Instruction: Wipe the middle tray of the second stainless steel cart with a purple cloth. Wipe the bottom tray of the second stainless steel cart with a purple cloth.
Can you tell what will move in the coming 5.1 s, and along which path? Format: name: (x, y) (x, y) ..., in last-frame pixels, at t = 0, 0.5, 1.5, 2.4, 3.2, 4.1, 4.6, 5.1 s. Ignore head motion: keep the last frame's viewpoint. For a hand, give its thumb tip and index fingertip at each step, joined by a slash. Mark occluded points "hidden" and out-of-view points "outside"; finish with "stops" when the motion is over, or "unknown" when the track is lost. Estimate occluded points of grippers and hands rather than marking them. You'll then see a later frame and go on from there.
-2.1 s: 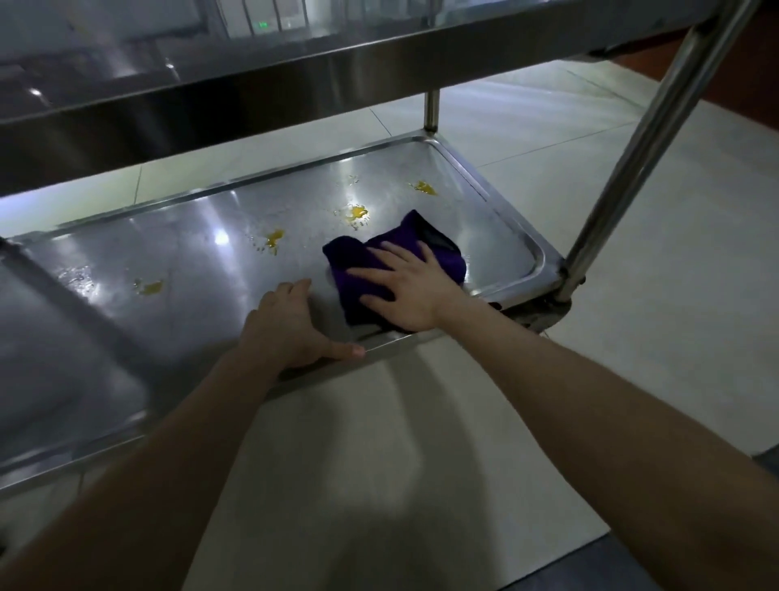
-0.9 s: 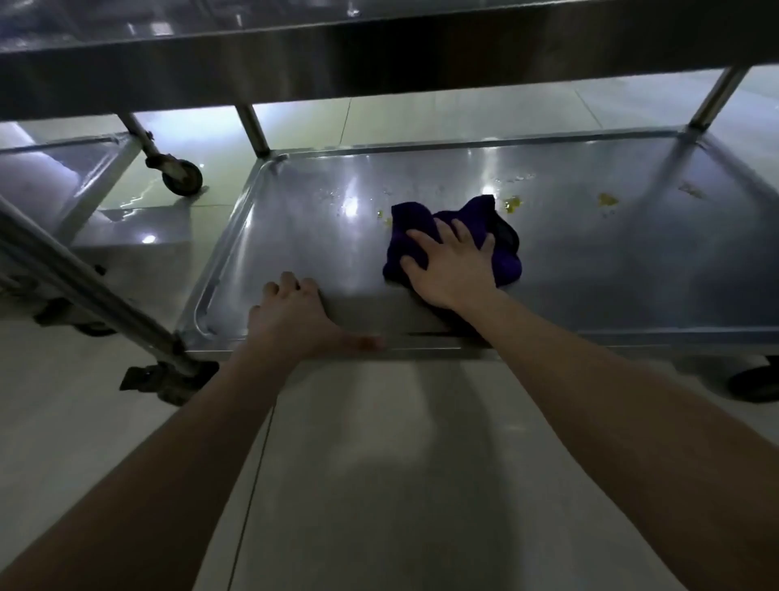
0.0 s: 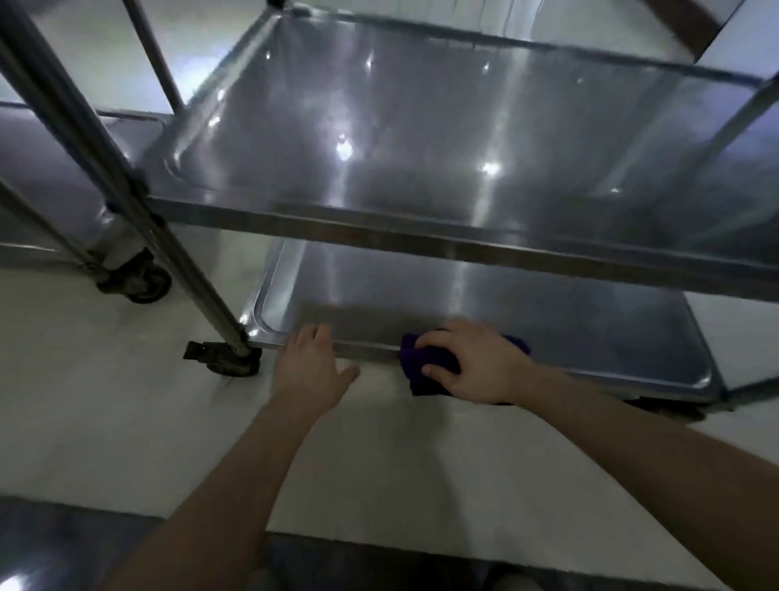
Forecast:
purple cloth with black trim: (453, 366) outside hidden outside outside outside outside (562, 163)
left hand: (360, 367)/(328, 332) (269, 396)/(120, 275) unknown
right hand: (424, 369)/(417, 344) (742, 478)/(581, 342) unknown

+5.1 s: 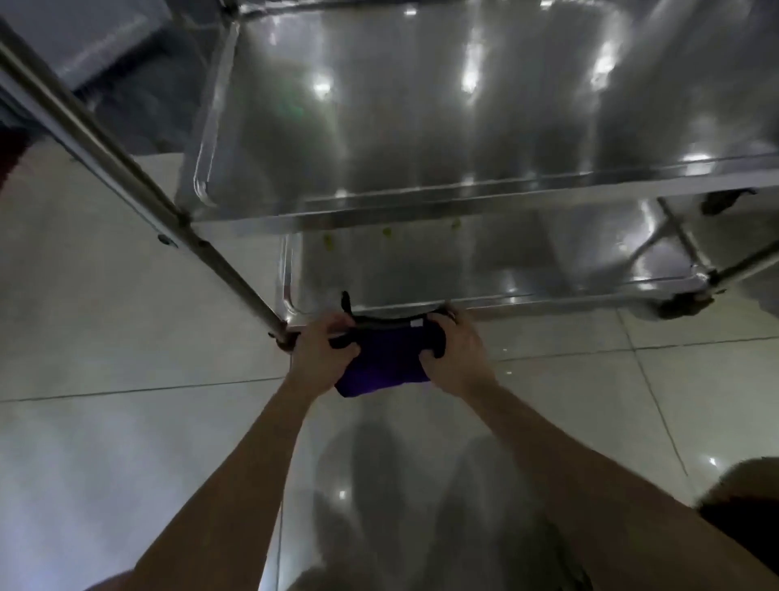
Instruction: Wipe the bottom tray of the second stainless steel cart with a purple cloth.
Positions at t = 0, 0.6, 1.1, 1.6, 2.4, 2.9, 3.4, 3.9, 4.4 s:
purple cloth with black trim: (387, 355) (365, 303) (351, 292) (323, 211) (430, 249) (314, 239) (424, 259) (320, 228) (413, 270)
left hand: (352, 351)/(354, 333) (312, 306)/(308, 311) (248, 268)/(250, 286) (247, 268)/(246, 282) (250, 270)/(247, 279) (246, 271)/(242, 282) (251, 271)/(247, 283) (248, 272)/(247, 283) (260, 262)/(243, 276)
right hand: (425, 355)/(431, 319) (369, 301)/(375, 272) (314, 312)/(311, 281) (286, 226)/(294, 202) (392, 260)/(404, 230) (276, 260)/(279, 235) (389, 274)/(391, 245) (286, 247)/(287, 224) (389, 296)/(385, 269)

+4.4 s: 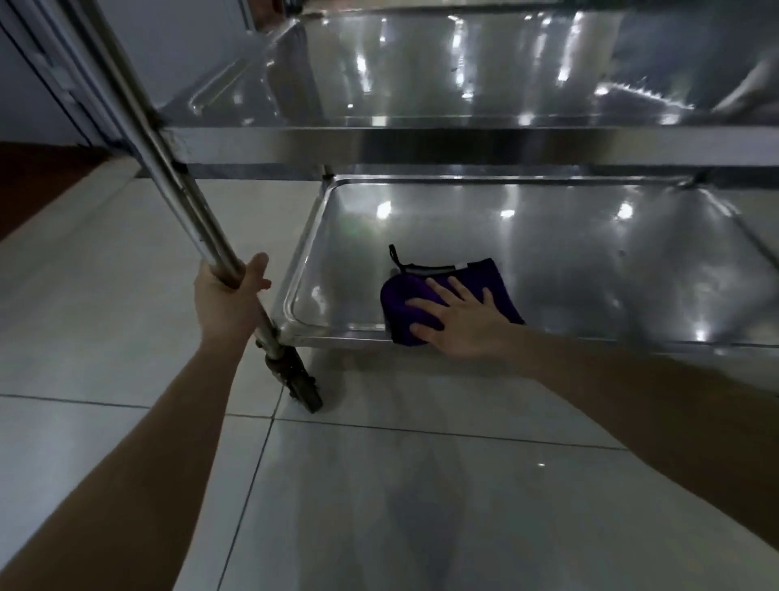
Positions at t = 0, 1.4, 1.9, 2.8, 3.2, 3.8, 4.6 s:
purple cloth with black trim: (446, 301) (753, 329) (713, 252) (745, 248) (678, 288) (706, 312) (543, 267)
left hand: (262, 253)/(242, 272) (662, 372)/(599, 286) (655, 365)/(598, 286) (629, 367)/(593, 285) (636, 367)/(589, 287) (579, 365)/(498, 296) (565, 354)/(496, 286)
right hand: (412, 326)/(412, 297) (705, 313)/(709, 287) (658, 235)/(668, 226) (685, 234)/(695, 223) (635, 297)/(617, 274) (646, 313)/(654, 276) (510, 282)/(501, 256)

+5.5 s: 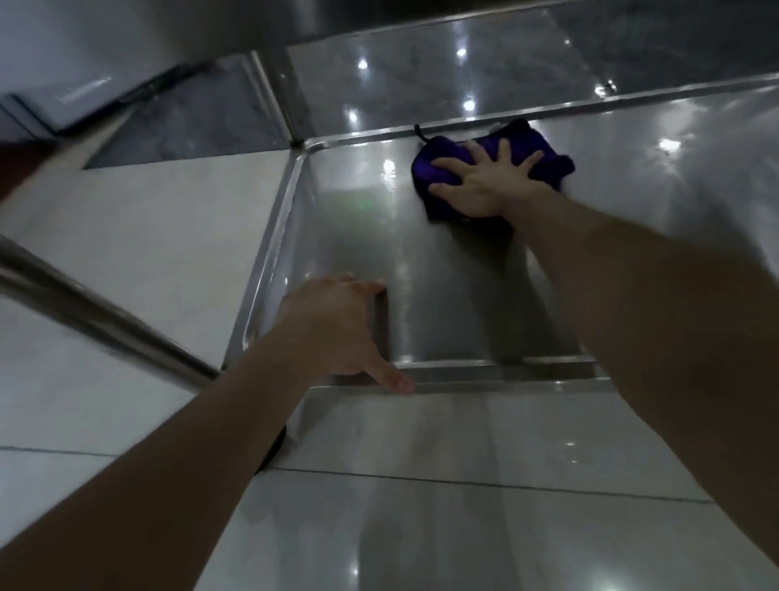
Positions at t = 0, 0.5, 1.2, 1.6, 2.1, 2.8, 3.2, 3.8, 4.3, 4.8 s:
purple cloth with black trim: (487, 171) (488, 318) (369, 259) (348, 203) (348, 331) (291, 314) (308, 224) (374, 307) (385, 292) (408, 201)
left hand: (430, 401)/(392, 274) (423, 398)/(350, 285) (306, 386)/(264, 274) (307, 380)/(268, 280) (303, 368)/(279, 276) (332, 303)/(332, 267) (353, 207)/(345, 185) (401, 308)/(421, 272) (304, 380)/(287, 267) (315, 367)/(290, 289)
right hand: (428, 187)/(436, 165) (456, 373)/(428, 323) (323, 293)/(336, 237) (296, 229)/(322, 188) (333, 354)/(342, 266) (446, 294)/(454, 252) (439, 302)/(443, 251) (433, 284)/(467, 239) (335, 321)/(352, 258) (347, 217)/(385, 177)

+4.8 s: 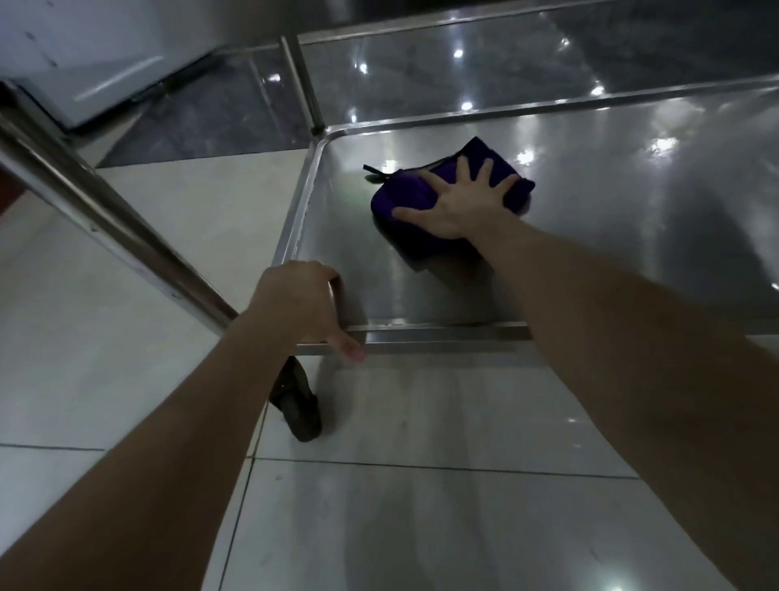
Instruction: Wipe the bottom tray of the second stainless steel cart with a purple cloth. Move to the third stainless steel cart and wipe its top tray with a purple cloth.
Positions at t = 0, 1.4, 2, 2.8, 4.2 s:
purple cloth with black trim: (448, 199) outside hidden hidden hidden
left hand: (372, 359)/(337, 284) (605, 393)/(579, 315) unknown
right hand: (391, 214)/(421, 175) outside unknown

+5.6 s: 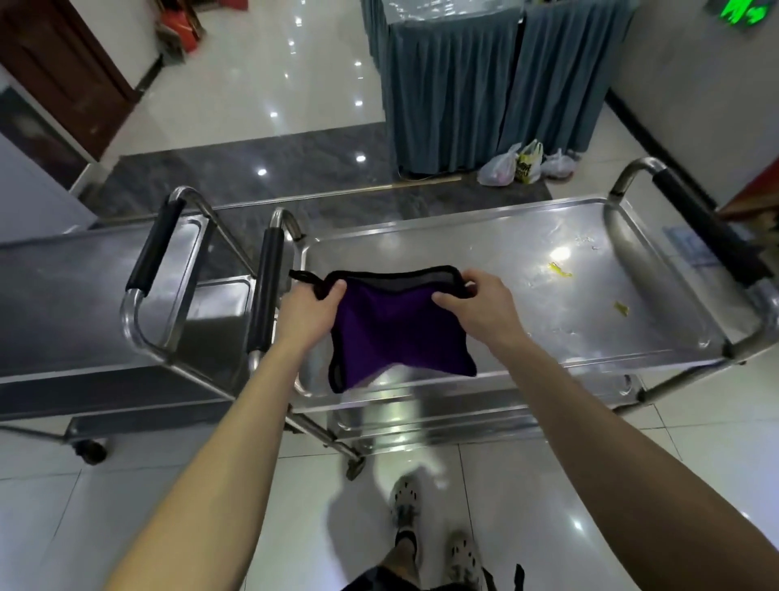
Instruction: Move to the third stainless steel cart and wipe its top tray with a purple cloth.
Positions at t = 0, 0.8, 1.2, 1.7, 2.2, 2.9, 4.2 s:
purple cloth with black trim: (397, 324) (373, 318) (369, 323) (334, 346) (317, 264) (456, 326) (442, 268)
left hand: (340, 279)/(332, 301) (347, 321)/(342, 299) (300, 290)/(297, 273) (281, 285)/(263, 250) (281, 284)/(263, 247) (290, 283)/(269, 243) (420, 310)/(395, 255)
right hand: (434, 293)/(447, 289) (381, 285)/(375, 275) (360, 338)/(374, 301) (319, 364)/(315, 330) (292, 274)/(301, 255) (435, 326)/(448, 303) (427, 282)/(420, 263)

